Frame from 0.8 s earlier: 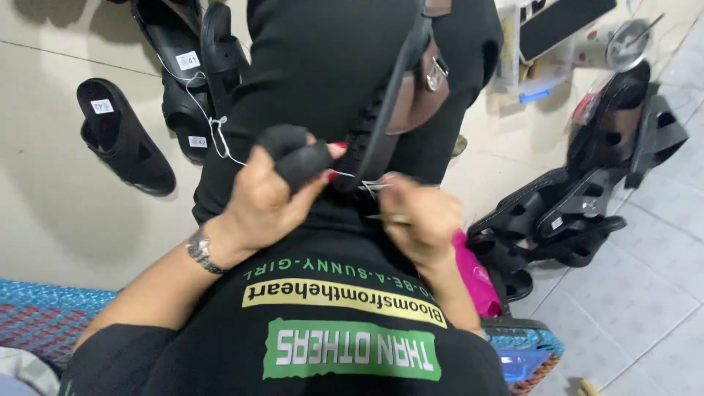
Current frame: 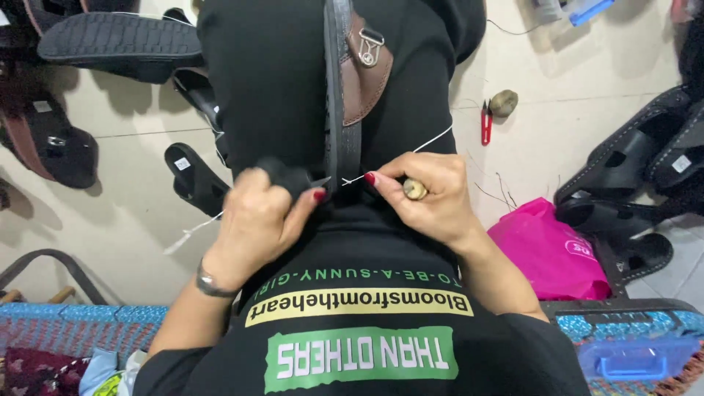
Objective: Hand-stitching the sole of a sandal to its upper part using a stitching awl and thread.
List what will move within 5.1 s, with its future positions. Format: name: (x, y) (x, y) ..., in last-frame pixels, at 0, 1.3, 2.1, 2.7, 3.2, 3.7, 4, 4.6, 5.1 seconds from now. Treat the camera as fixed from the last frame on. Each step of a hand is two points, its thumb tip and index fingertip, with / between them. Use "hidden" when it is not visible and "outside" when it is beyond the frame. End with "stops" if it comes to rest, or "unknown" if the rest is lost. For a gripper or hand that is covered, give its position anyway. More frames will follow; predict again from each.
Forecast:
brown leather sandal with black sole: (352, 82) (352, 95) (338, 83) (347, 83) (336, 94) (348, 95) (348, 95) (348, 95) (348, 101)
wooden-handled stitching awl: (414, 189) (358, 179) (432, 210) (401, 200) (371, 209) (430, 198) (411, 188) (403, 184) (394, 179)
white stitching thread: (352, 180) (316, 183) (353, 182) (353, 187) (331, 185) (352, 181) (351, 182) (334, 191) (342, 192)
left hand: (318, 204)/(292, 198) (344, 197)/(323, 125) (340, 200)/(303, 171) (346, 201)/(313, 150) (293, 197)/(283, 170) (272, 207)/(248, 169) (321, 210)/(307, 184) (239, 197)/(187, 130) (340, 201)/(327, 128)
right hand: (377, 179)/(380, 183) (366, 196)/(342, 168) (444, 230)/(404, 194) (369, 201)/(368, 186) (382, 196)/(360, 187) (426, 182)/(421, 149) (374, 181)/(376, 186) (398, 194)/(367, 168) (397, 194)/(359, 168)

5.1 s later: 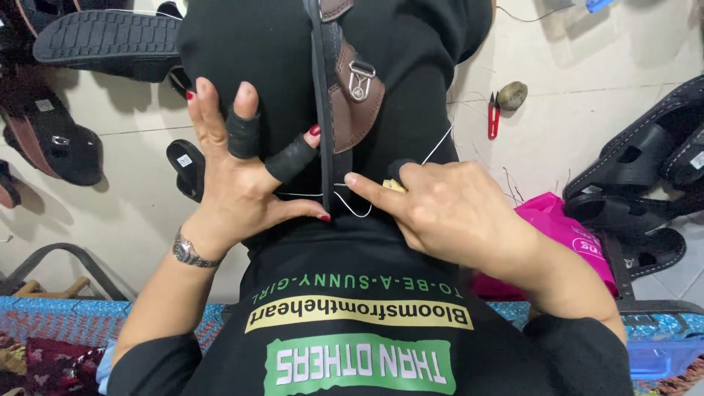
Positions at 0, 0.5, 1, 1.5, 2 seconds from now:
wooden-handled stitching awl: (389, 186) (364, 181) (361, 186) (354, 184) (412, 203)
white stitching thread: (337, 196) (321, 201) (315, 198) (326, 190) (332, 190)
left hand: (335, 204)/(320, 128) (312, 224)/(298, 209) (286, 228)/(291, 216) (331, 218)/(311, 193) (318, 232)/(271, 171)
right hand: (392, 201)/(353, 173) (361, 190)/(356, 167) (360, 198)/(364, 183) (360, 189)/(345, 178) (379, 213)/(377, 190)

